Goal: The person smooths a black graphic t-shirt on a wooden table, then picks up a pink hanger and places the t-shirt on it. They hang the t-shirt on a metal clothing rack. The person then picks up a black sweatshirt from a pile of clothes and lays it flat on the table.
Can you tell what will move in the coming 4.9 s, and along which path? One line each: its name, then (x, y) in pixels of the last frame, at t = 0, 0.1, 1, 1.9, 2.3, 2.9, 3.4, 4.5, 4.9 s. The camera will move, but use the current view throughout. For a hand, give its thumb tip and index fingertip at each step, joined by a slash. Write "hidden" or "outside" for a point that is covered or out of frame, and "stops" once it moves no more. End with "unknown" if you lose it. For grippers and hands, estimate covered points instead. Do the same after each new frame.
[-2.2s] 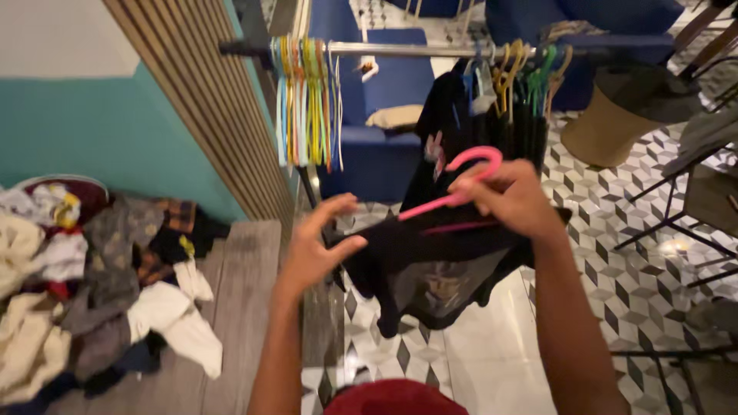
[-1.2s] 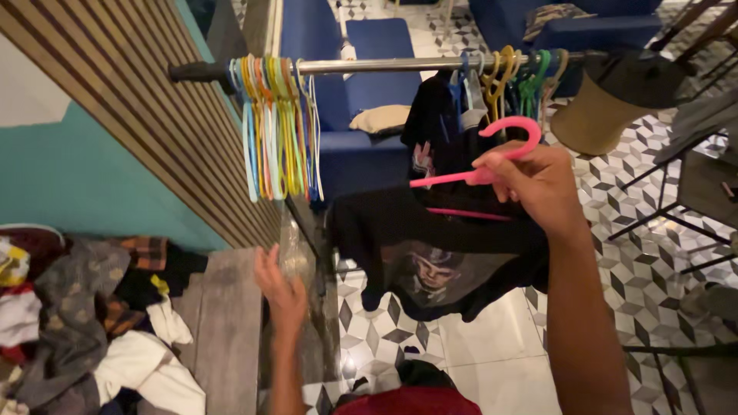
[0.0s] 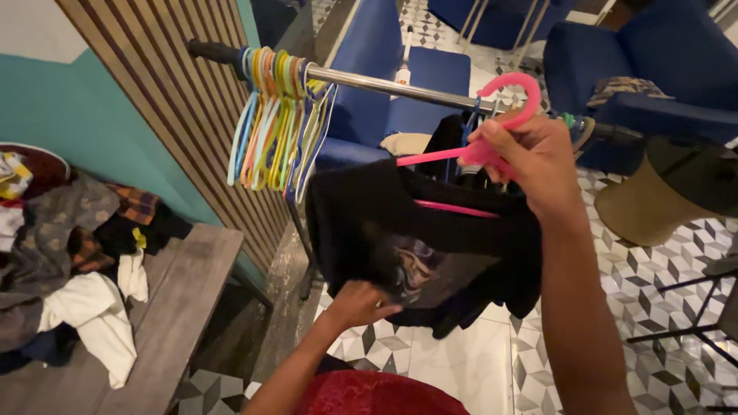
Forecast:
pink plastic hanger: (477, 159) (472, 164) (437, 206) (428, 226) (423, 233) (422, 225) (421, 225) (429, 209) (433, 201)
black graphic t-shirt: (417, 251) (417, 256) (413, 279) (426, 278) (426, 281) (407, 279) (398, 285) (408, 271) (408, 264)
left hand: (398, 311)/(384, 307) (406, 293)/(387, 288) (439, 233)/(449, 217) (450, 214)/(453, 212) (454, 217)/(463, 208) (448, 218)/(459, 221) (390, 244)/(383, 234) (399, 200)/(398, 197) (421, 203)/(415, 194)
right hand: (488, 126)/(474, 138) (482, 133)/(470, 144) (439, 192)/(431, 191) (430, 227)/(428, 217) (424, 235)/(414, 222) (429, 221)/(418, 207) (426, 215)/(415, 197) (442, 196)/(433, 186) (443, 186)/(439, 176)

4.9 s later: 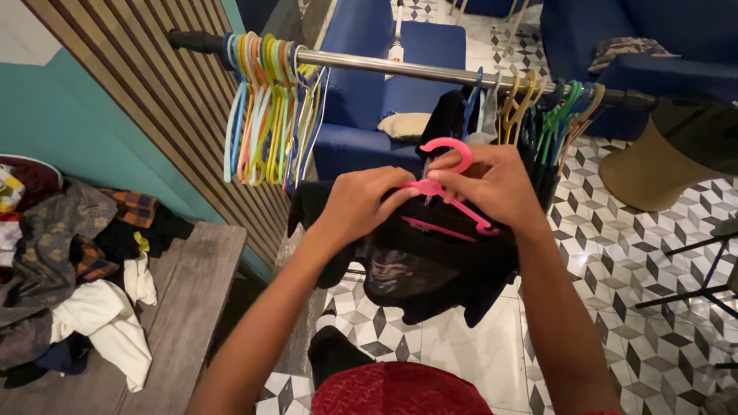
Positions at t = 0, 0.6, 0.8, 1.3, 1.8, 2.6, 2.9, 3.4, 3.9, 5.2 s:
pink plastic hanger: (428, 191) (413, 148) (402, 143) (381, 154) (382, 157) (398, 164) (402, 170) (415, 193) (430, 189) (456, 175)
black graphic t-shirt: (404, 256) (406, 239) (401, 231) (389, 240) (379, 245) (391, 246) (391, 247) (401, 258) (399, 259) (428, 253)
left hand: (416, 193)/(410, 184) (396, 155)/(389, 141) (389, 147)/(381, 134) (366, 160)/(357, 148) (370, 163)/(363, 150) (383, 170)/(376, 158) (388, 175)/(381, 160) (388, 201)/(381, 179) (327, 197)/(329, 187) (408, 260)/(381, 240)
right hand: (437, 175)/(433, 165) (403, 255)/(402, 231) (410, 260)/(409, 247) (488, 189)/(493, 176) (484, 186)/(484, 179) (479, 188)/(476, 183) (500, 174)/(494, 152) (429, 147)/(415, 157) (451, 132)/(436, 146) (485, 105)/(470, 127)

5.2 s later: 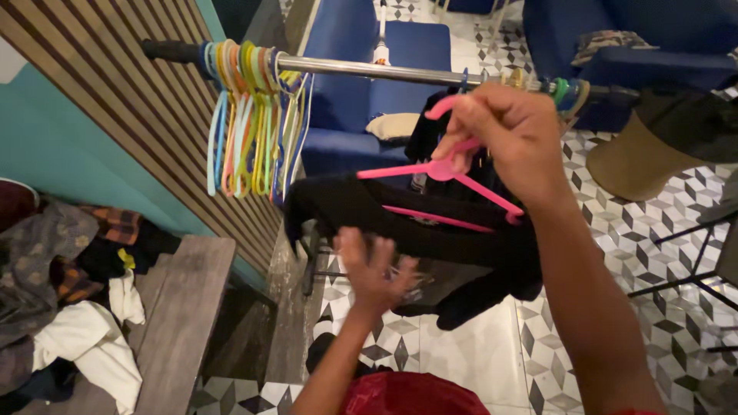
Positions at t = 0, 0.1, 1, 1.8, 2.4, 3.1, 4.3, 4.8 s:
pink plastic hanger: (441, 174) (451, 152) (438, 178) (452, 127) (460, 81) (482, 85) (441, 118) (415, 144)
black graphic t-shirt: (417, 256) (422, 242) (396, 266) (403, 241) (407, 215) (415, 214) (397, 241) (387, 245)
left hand: (401, 259)/(372, 241) (426, 274)/(430, 243) (408, 325)/(406, 310) (374, 287)/(380, 272) (334, 270)/(324, 268) (283, 230)/(288, 212) (378, 290)/(380, 271) (415, 133)/(400, 130)
right hand: (465, 100)/(451, 123) (483, 63)/(469, 97) (475, 85)/(451, 121) (513, 19)/(479, 65) outside/(501, 18) outside/(520, 26) (483, 11)/(451, 61) (425, 66)/(400, 84)

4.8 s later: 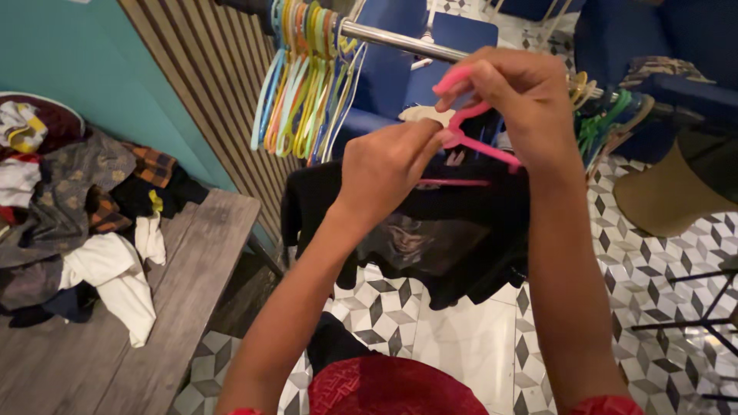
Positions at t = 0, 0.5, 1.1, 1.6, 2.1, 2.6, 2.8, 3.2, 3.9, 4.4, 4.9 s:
pink plastic hanger: (452, 141) (372, 86) (357, 54) (345, 34) (374, 26) (383, 33) (388, 36) (378, 32) (360, 188) (380, 203) (411, 175)
black graphic t-shirt: (409, 233) (365, 212) (331, 192) (350, 185) (358, 190) (358, 177) (362, 174) (357, 177) (340, 244) (362, 290) (401, 226)
left hand: (454, 130)/(439, 126) (369, 70)/(355, 79) (350, 29)/(328, 47) (334, 9)/(325, 24) (368, 3)/(357, 6) (369, 10)/(348, 24) (361, 3)/(341, 13) (368, 13)/(352, 22) (357, 181)/(342, 205) (387, 212)/(392, 218) (380, 196)/(369, 175)
right hand: (477, 66)/(449, 81) (484, 192)/(482, 183) (513, 190)/(494, 176) (398, 218)/(392, 219) (388, 223)/(388, 219) (378, 181)/(361, 180) (359, 236)/(356, 237) (396, 178)/(380, 174) (398, 186)/(388, 184) (373, 171)/(374, 155) (419, 134)/(408, 130)

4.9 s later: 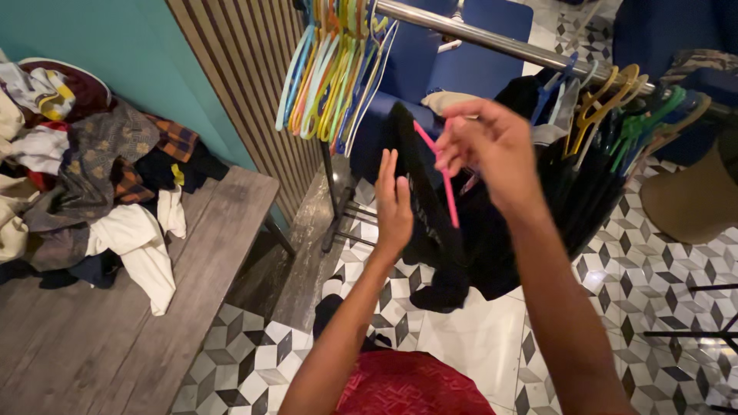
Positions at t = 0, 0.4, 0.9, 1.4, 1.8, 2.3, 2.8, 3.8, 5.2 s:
pink plastic hanger: (443, 165) (501, 124) (527, 122) (555, 126) (563, 112) (544, 118) (518, 105) (444, 127) (398, 199)
black graphic t-shirt: (427, 219) (463, 228) (457, 225) (469, 227) (459, 224) (457, 223) (435, 216) (403, 210) (412, 260)
left hand: (405, 182)/(395, 158) (430, 238)/(422, 221) (391, 220)/(367, 191) (361, 213)/(383, 188) (365, 243)/(359, 240) (404, 207)/(418, 195) (417, 259)/(422, 243) (415, 233)/(405, 218) (401, 208)/(404, 207)
right hand: (457, 121)/(445, 115) (555, 41)/(543, 38) (623, 26)/(596, 32) (676, 14)/(635, 46) (675, 10)/(637, 31) (667, 13)/(627, 41) outside/(594, 40) (487, 44)/(466, 55) (409, 159)/(398, 158)

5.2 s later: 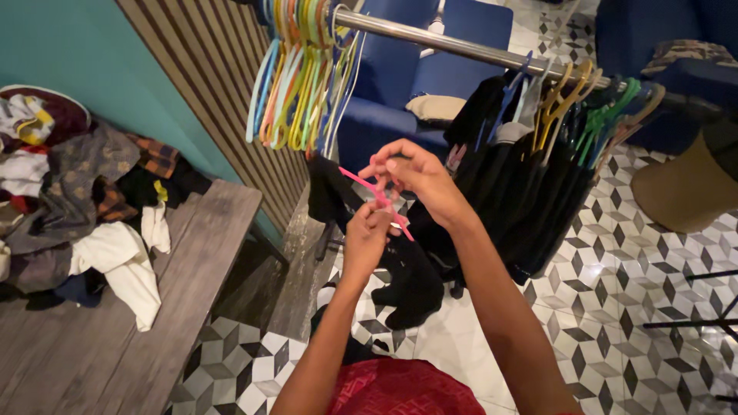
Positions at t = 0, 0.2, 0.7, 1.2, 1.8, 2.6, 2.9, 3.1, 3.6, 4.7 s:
pink plastic hanger: (383, 202) (379, 212) (365, 217) (364, 201) (353, 222) (401, 207) (410, 192) (415, 168) (430, 134) (433, 132)
black graphic t-shirt: (398, 263) (403, 279) (374, 281) (344, 261) (346, 260) (392, 260) (399, 242) (388, 217) (380, 195) (386, 195)
left hand: (388, 210)/(392, 208) (392, 225)/(393, 218) (376, 227)/(375, 232) (374, 217)/(352, 217) (354, 231)/(338, 210) (395, 214)/(396, 188) (403, 192)/(407, 173) (411, 162)/(420, 143) (414, 121)/(422, 116) (410, 138)/(415, 139)
right hand: (389, 162)/(379, 162) (375, 186)/(367, 184) (378, 193)/(369, 187) (393, 196)/(389, 184) (375, 263)/(372, 257) (397, 220)/(397, 216) (404, 203)/(404, 200) (409, 180)/(407, 179) (421, 135)/(417, 141) (428, 132)/(424, 137)

